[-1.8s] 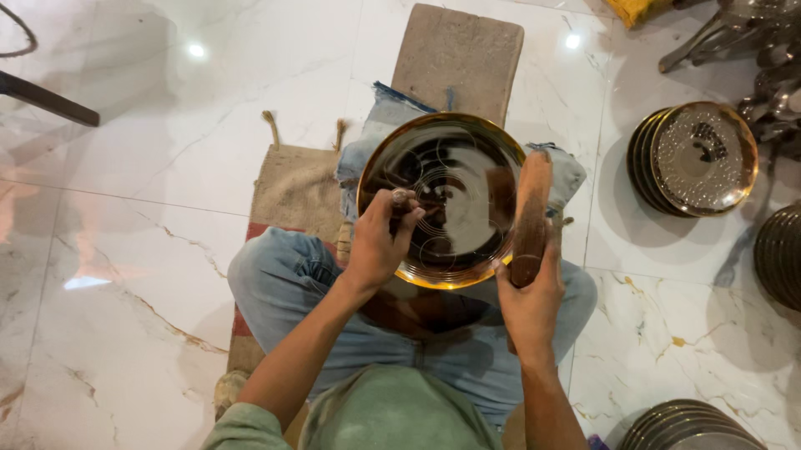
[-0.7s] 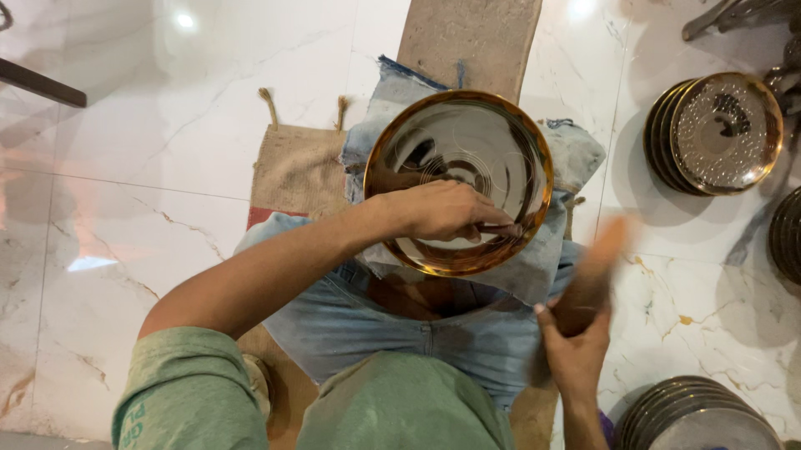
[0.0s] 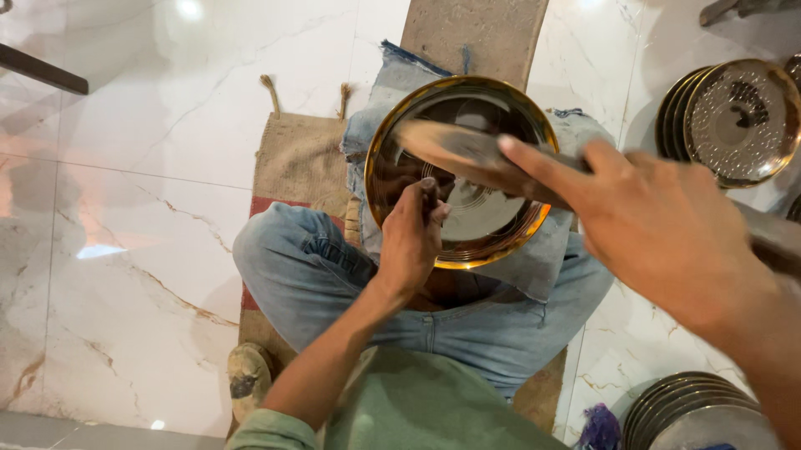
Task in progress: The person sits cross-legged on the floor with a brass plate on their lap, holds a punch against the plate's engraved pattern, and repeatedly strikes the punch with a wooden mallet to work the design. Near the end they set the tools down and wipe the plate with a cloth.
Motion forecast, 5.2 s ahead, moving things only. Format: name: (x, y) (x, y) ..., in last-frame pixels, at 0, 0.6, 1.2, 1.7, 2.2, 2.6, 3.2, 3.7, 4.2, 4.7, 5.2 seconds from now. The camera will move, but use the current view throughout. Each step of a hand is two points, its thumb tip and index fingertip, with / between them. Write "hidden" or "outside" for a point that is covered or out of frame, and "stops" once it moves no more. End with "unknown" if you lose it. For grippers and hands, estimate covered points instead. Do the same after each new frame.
wooden mallet stick: (601, 190) (621, 200) (564, 191) (614, 215) (571, 271) (638, 264) (589, 220) (594, 206) (541, 164) (590, 206) (608, 263)
small metal punch: (428, 198) (414, 203) (423, 195) (477, 196) (486, 201) (487, 204) (463, 197) (418, 218) (417, 207) (438, 196) (496, 222)
left hand: (445, 204)/(430, 182) (438, 203)/(420, 202) (445, 200)/(430, 194) (469, 213)/(480, 193) (476, 219)/(502, 196) (477, 226)/(505, 195) (461, 215)/(478, 184) (437, 220)/(420, 215) (440, 212)/(423, 206) (452, 214)/(443, 196) (478, 239)/(502, 216)
right hand: (595, 213)/(520, 148) (582, 198)/(506, 147) (558, 209)/(490, 142) (594, 233)/(638, 162) (559, 301)/(590, 242) (585, 280)/(677, 239) (582, 251)/(582, 176) (556, 210)/(460, 160) (540, 194)/(517, 105) (590, 222)/(525, 140) (572, 285)/(612, 255)

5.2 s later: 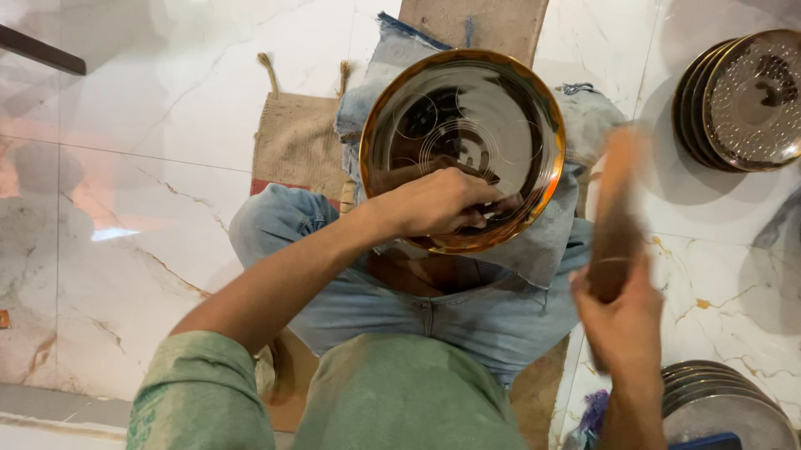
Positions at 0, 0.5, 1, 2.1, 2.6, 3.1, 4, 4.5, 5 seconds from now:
wooden mallet stick: (613, 250) (565, 308) (615, 278) (581, 192) (626, 193) (579, 186) (626, 256) (557, 304) (631, 288)
small metal punch: (498, 206) (498, 187) (501, 203) (410, 199) (419, 195) (421, 203) (505, 204) (508, 220) (510, 190)
left hand: (479, 224)/(504, 200) (496, 209)/(520, 184) (478, 218)/(516, 196) (431, 199)/(414, 190) (445, 197)/(427, 192) (444, 197)/(425, 184) (489, 220)/(509, 195) (495, 234)/(528, 228) (485, 204)/(524, 181)
right hand: (575, 271)/(618, 241) (532, 321)/(592, 296) (558, 288)/(636, 259) (539, 187)/(446, 141) (596, 186)/(513, 132) (563, 190)/(470, 145) (590, 286)/(632, 229) (544, 325)/(587, 304) (561, 297)/(645, 271)

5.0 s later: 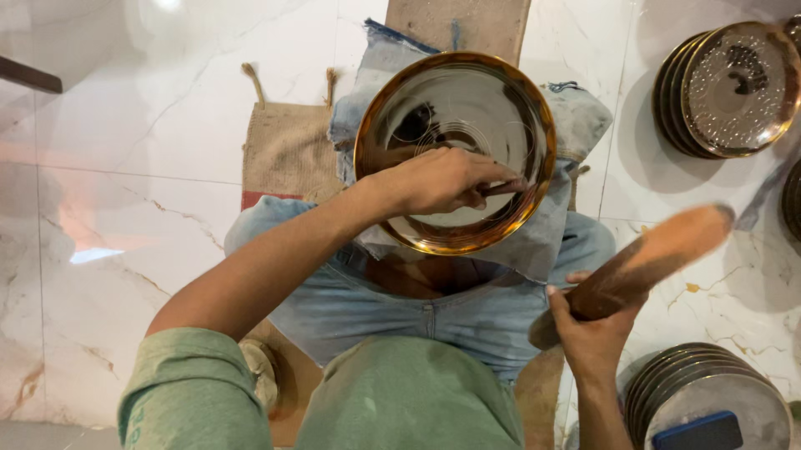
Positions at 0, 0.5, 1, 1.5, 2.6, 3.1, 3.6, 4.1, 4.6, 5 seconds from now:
wooden mallet stick: (626, 278) (597, 232) (616, 247) (599, 274) (563, 135) (594, 236) (589, 278) (576, 246) (563, 153) (580, 171)
small metal punch: (503, 189) (495, 180) (506, 195) (506, 190) (430, 166) (495, 191) (499, 183) (491, 188) (442, 165) (415, 188)
left hand: (479, 204)/(516, 179) (478, 202)/(506, 173) (484, 209)/(520, 191) (482, 209)/(520, 183) (443, 181)/(429, 156) (469, 207)/(500, 179) (479, 204)/(509, 173) (477, 204)/(507, 176) (447, 185)/(447, 156) (430, 186)/(416, 181)
right hand: (558, 291)/(638, 261) (582, 245)/(625, 180) (573, 268)/(627, 217) (552, 285)/(629, 255) (554, 165)/(564, 60) (577, 264)/(612, 208) (548, 296)/(618, 261) (553, 272)/(591, 229) (577, 200)/(563, 120) (577, 172)/(475, 130)

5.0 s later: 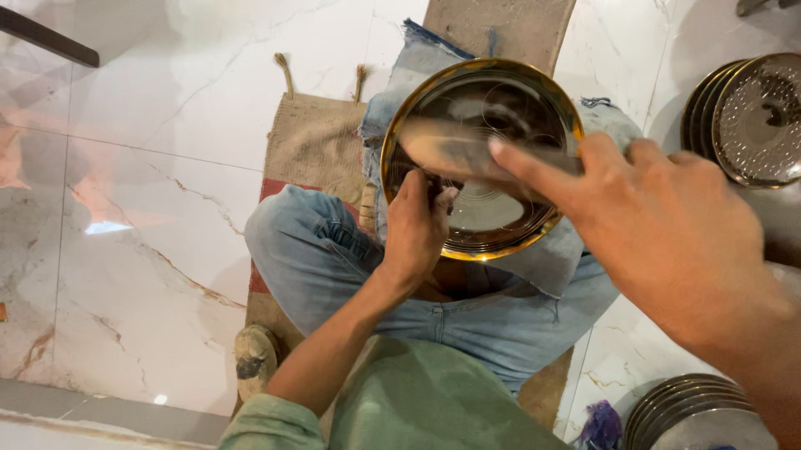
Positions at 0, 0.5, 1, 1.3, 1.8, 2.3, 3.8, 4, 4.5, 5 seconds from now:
wooden mallet stick: (607, 188) (620, 233) (594, 272) (607, 236) (575, 175) (555, 193) (594, 267) (649, 205) (569, 172) (549, 209)
small metal punch: (434, 190) (496, 189) (492, 179) (495, 185) (446, 171) (417, 214) (460, 179) (463, 179) (446, 177) (409, 218)
left hand: (449, 190)/(437, 184) (486, 209)/(505, 185) (481, 199)/(503, 165) (482, 201)/(508, 172) (452, 192)/(447, 163) (434, 206)/(414, 189) (467, 200)/(464, 160) (464, 202)/(471, 165) (448, 198)/(450, 165) (427, 205)/(412, 193)
right hand: (604, 189)/(504, 138) (597, 263)/(635, 207) (561, 299)/(624, 254) (593, 265)/(623, 215) (579, 208)/(558, 110) (529, 195)/(429, 157) (558, 287)/(625, 239) (588, 235)/(676, 180) (580, 204)/(555, 120) (533, 213)/(441, 157)

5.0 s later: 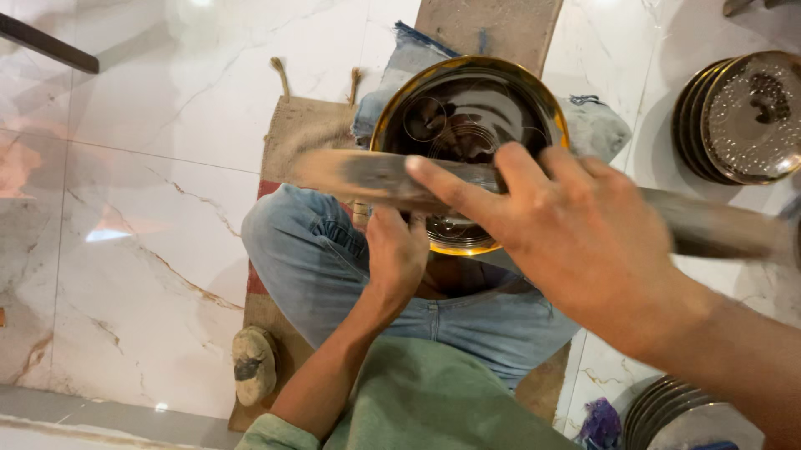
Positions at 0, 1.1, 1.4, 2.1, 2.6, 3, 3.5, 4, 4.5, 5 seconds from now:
wooden mallet stick: (538, 202) (600, 278) (555, 346) (582, 329) (586, 219) (605, 187) (588, 252) (536, 335) (603, 317) (582, 311)
small metal punch: (404, 217) (465, 185) (514, 244) (508, 232) (436, 198) (434, 195) (497, 220) (493, 264) (500, 184) (513, 237)
left hand: (422, 204)/(407, 193) (474, 210)/(482, 167) (488, 253)/(528, 242) (487, 241)/(521, 226) (456, 209)/(438, 191) (452, 209)/(440, 192) (482, 235)/(501, 212) (475, 273)/(493, 272) (499, 217)/(508, 186) (490, 252)/(525, 235)
right hand: (524, 207)/(431, 154) (553, 285)/(574, 277) (541, 348)/(551, 334) (561, 336)/(573, 319) (559, 252)/(614, 178) (579, 211)/(535, 141) (582, 280)/(606, 225) (520, 347)/(562, 325) (554, 306)/(599, 305) (547, 323)/(609, 295)

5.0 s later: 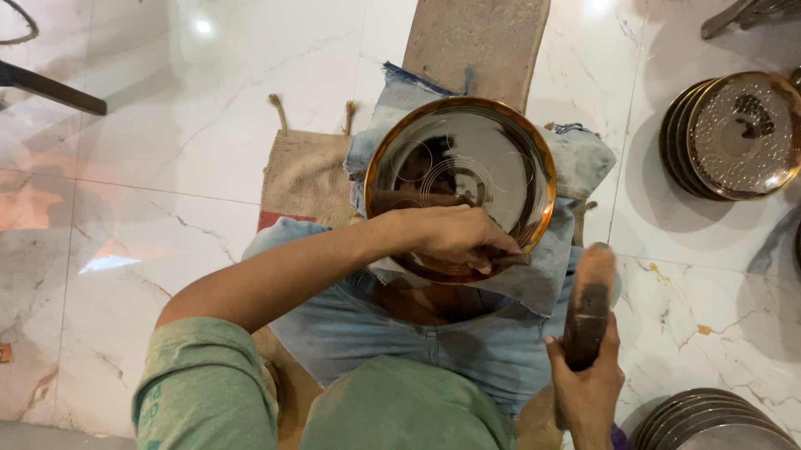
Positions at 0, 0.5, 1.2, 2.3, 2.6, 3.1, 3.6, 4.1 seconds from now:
wooden mallet stick: (583, 331) (571, 303) (542, 176) (555, 332) (573, 327) (588, 290) (606, 223) (534, 189)
small metal punch: (508, 260) (497, 247) (424, 225) (504, 266) (506, 250) (491, 238) (424, 226) (432, 222)
left hand: (486, 275)/(520, 258) (482, 262)/(514, 241) (447, 233)/(429, 222) (486, 271)/(517, 259) (489, 267)/(520, 244) (484, 255)/(513, 230) (449, 233)/(428, 215) (451, 233)/(436, 222)
right hand: (549, 344)/(609, 315) (563, 323)/(590, 282) (530, 208)/(528, 130) (541, 346)/(582, 320) (538, 343)/(589, 311) (580, 306)/(599, 260) (589, 231)/(540, 157) (540, 224)/(511, 145)

